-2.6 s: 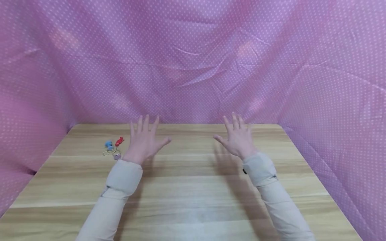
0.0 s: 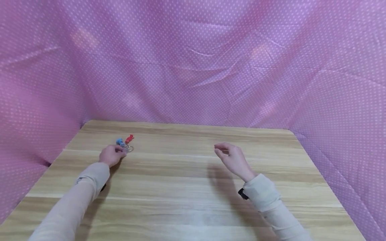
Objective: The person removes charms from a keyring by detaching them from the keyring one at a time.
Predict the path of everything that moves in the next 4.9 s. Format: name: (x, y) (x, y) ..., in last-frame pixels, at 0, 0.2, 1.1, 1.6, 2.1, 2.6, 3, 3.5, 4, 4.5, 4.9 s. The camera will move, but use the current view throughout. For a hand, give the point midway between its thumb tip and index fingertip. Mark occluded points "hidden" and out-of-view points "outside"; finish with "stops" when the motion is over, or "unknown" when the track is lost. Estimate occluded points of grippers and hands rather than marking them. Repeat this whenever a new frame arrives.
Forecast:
gold keyring with blue charm: (124, 146) (124, 145) (151, 147) (176, 153) (191, 151) (194, 154) (194, 153) (195, 158) stops
red charm: (129, 139) (129, 139) (157, 154) (171, 161) (193, 171) hidden hidden hidden (201, 159) (205, 157) (209, 156)
left hand: (123, 152) (122, 147) (147, 137) (170, 140) (186, 142) (181, 144) (183, 149) (186, 150) (184, 148) (185, 148) (187, 151)
right hand: (212, 148) (211, 146) (201, 151) (191, 151) (182, 153) (189, 150) (189, 147) (186, 151) (185, 158) (187, 156) (192, 155)

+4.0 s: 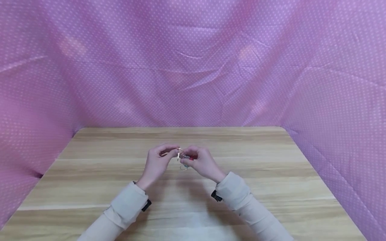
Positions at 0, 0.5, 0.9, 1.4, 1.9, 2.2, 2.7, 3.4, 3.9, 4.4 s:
gold keyring with blue charm: (183, 158) (185, 159) (185, 158) (185, 163) (182, 165) (184, 164) (185, 165) (187, 165) (187, 166) (186, 169)
red charm: (192, 158) (196, 156) (199, 154) (200, 156) (198, 158) (198, 157) (195, 165) stops
left hand: (176, 148) (177, 149) (179, 151) (181, 152) (181, 152) (181, 150) (182, 152) (183, 155) stops

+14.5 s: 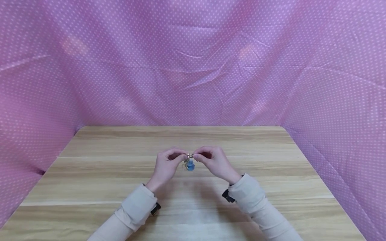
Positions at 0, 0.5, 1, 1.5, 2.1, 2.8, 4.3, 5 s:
gold keyring with blue charm: (189, 163) (189, 163) (188, 162) (190, 162) (190, 161) (187, 160) (179, 156) (180, 163)
red charm: (206, 155) (205, 156) (206, 155) (204, 156) (206, 154) (204, 153) (212, 141) (211, 147)
left hand: (185, 154) (184, 153) (185, 153) (185, 154) (185, 153) (183, 151) (174, 147) (176, 155)
right hand: (190, 156) (190, 156) (190, 156) (190, 155) (191, 154) (189, 153) (208, 143) (206, 147)

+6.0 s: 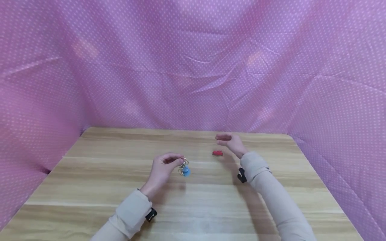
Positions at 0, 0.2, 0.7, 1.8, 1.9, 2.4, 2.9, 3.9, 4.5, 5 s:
gold keyring with blue charm: (185, 168) (186, 166) (191, 164) (199, 157) (200, 159) (205, 165) (204, 164) (207, 165) stops
left hand: (181, 159) (181, 157) (187, 154) (192, 151) (193, 152) (200, 160) (199, 162) (200, 162) (199, 164) (199, 165)
right hand: (213, 140) (211, 140) (196, 158) (196, 156) (196, 158) (198, 161) (199, 165) (199, 161) (198, 164) (198, 165)

